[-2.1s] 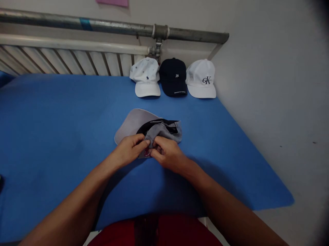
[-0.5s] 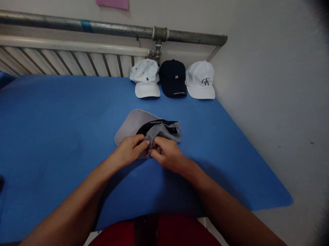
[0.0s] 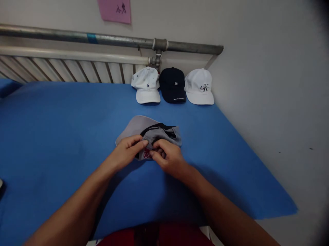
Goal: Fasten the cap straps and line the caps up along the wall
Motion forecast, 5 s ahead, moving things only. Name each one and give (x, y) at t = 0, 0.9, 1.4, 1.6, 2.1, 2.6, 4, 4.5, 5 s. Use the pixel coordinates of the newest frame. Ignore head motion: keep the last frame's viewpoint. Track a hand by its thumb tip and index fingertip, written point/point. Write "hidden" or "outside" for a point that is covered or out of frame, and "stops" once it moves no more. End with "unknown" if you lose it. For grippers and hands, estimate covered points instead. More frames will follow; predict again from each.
left hand: (149, 141)/(144, 149) (151, 148)/(149, 147) (147, 149)/(147, 146) (147, 148)/(147, 146) (150, 154)/(150, 148) (146, 151)/(147, 148) (148, 148)/(146, 147) (147, 148)/(145, 147) (149, 155)/(150, 150)

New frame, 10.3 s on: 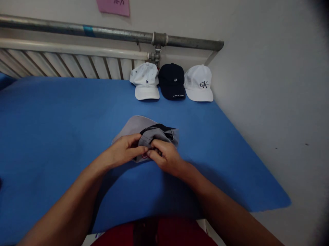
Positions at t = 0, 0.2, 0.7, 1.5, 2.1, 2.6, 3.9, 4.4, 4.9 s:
left hand: (148, 149)/(148, 149) (149, 148)/(148, 149) (148, 149)/(147, 150) (149, 156)/(151, 150) (149, 157)/(149, 153) (149, 158)/(147, 153) (147, 148)/(146, 149) (150, 143)/(144, 148) (148, 138)/(140, 147)

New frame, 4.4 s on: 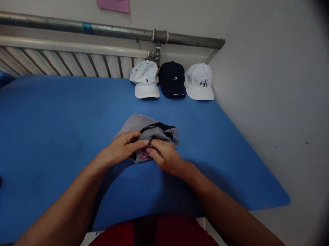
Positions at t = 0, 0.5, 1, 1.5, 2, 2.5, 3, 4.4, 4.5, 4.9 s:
left hand: (150, 141)/(144, 146) (148, 137)/(140, 146) (148, 137)/(139, 146) (147, 138)/(138, 146) (147, 139)/(138, 147) (147, 139)/(138, 146) (147, 139)/(138, 147) (147, 160)/(150, 150) (147, 159)/(150, 151) (144, 157)/(150, 153)

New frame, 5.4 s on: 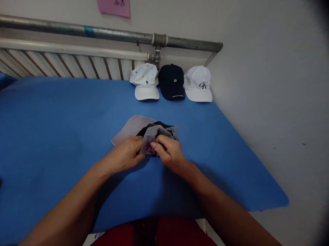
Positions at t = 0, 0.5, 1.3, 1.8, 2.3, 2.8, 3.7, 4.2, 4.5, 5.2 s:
gray baseball cap with white lettering and red patch: (147, 134) (147, 118) (126, 121) (127, 121) (131, 121) (131, 121) (132, 121) (131, 122) stops
left hand: (144, 153)/(146, 153) (136, 134)/(131, 140) (117, 116)/(115, 112) (117, 116)/(117, 111) (121, 117)/(121, 113) stops
right hand: (152, 142)/(158, 150) (153, 146)/(154, 153) (148, 148)/(151, 153) (147, 152)/(149, 156) stops

